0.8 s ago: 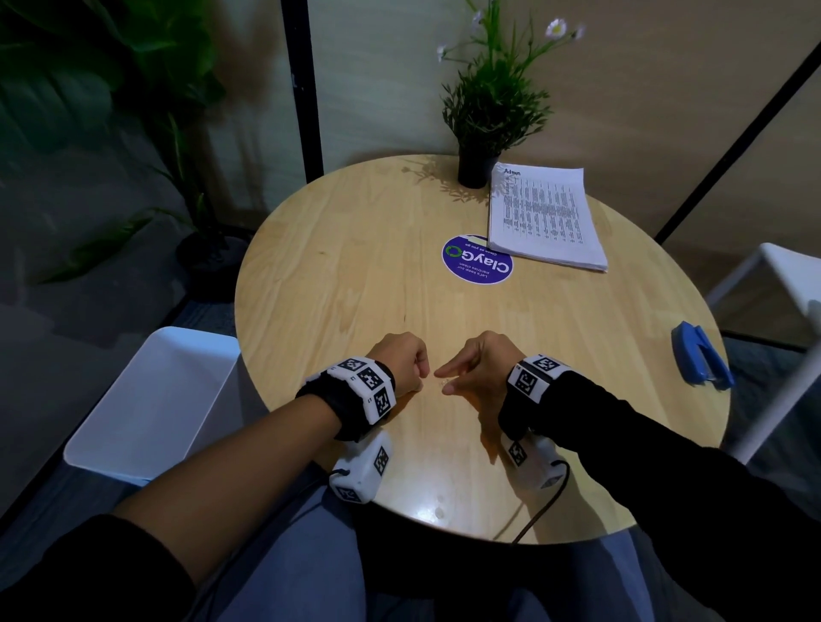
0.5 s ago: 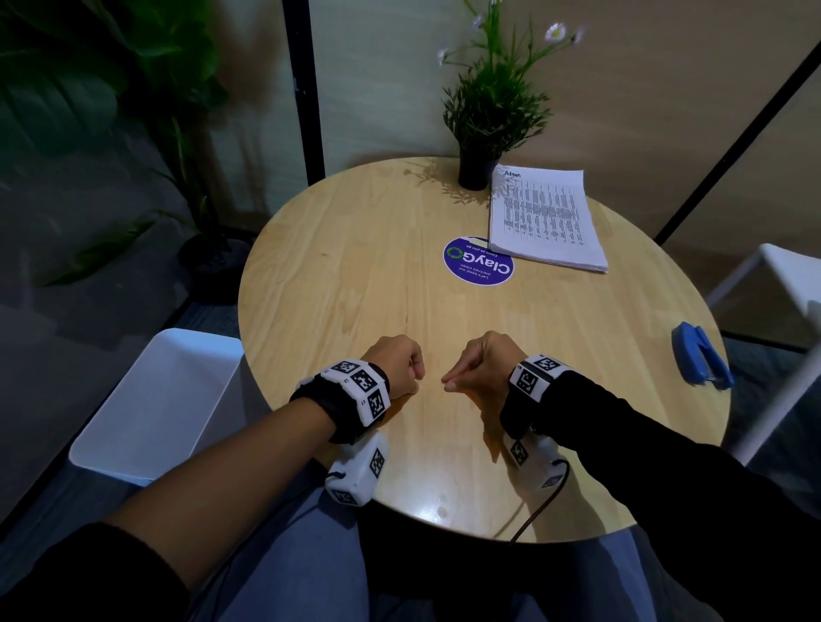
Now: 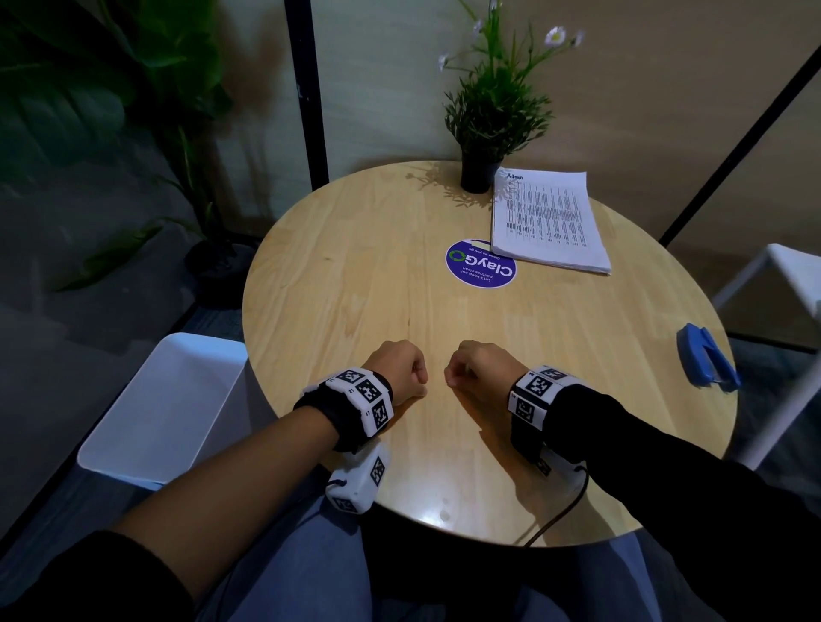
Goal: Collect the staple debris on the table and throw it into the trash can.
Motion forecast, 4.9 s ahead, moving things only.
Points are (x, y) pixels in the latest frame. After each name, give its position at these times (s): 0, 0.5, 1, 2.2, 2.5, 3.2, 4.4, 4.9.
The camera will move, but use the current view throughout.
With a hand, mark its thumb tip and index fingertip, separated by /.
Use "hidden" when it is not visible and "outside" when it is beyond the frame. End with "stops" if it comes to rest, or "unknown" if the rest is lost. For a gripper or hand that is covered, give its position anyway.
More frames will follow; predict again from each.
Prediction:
small metal staple debris: (448, 376) (464, 371) (484, 366) (148, 377) hidden hidden hidden hidden
left hand: (423, 388)/(423, 381) (416, 375)/(419, 379) (438, 366)/(439, 369) (114, 405)/(126, 400) (138, 402)/(116, 411) (125, 386)/(155, 354) (447, 389)/(445, 375) (445, 391)/(441, 378)
right hand: (451, 377)/(447, 376) (470, 364)/(466, 367) (489, 363)/(485, 368) (157, 380)/(148, 384) (150, 379)/(167, 382) (163, 361)/(177, 373) (474, 398)/(451, 375) (452, 390)/(447, 378)

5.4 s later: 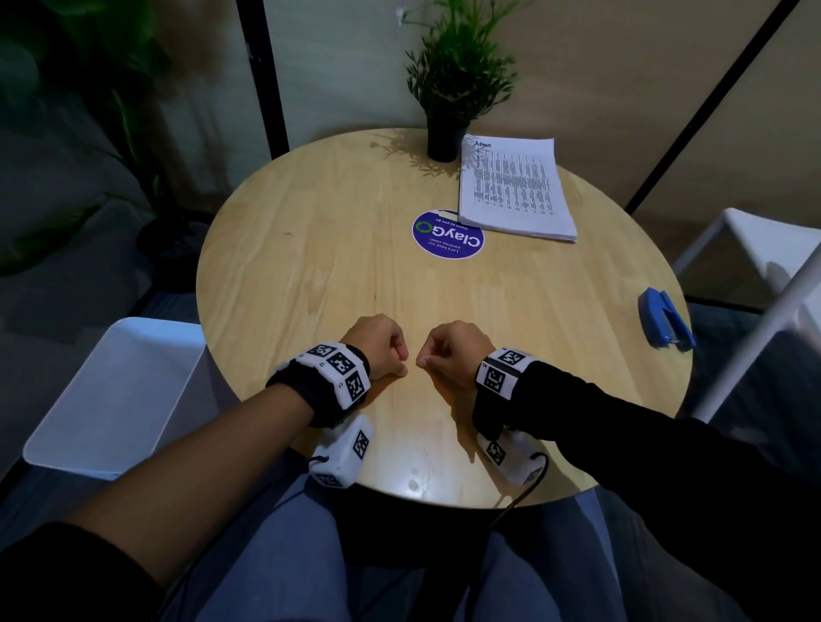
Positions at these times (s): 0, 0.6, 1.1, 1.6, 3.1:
small metal staple debris: (418, 363) (450, 325) (458, 338) (463, 341) hidden
left hand: (406, 369)/(403, 356) (416, 366)/(411, 357) (430, 360)/(432, 360) (422, 360)/(430, 347) (95, 383)/(75, 395)
right hand: (416, 362)/(422, 363) (450, 323)/(444, 330) (461, 330)/(456, 338) (466, 335)/(461, 343) (111, 358)/(121, 361)

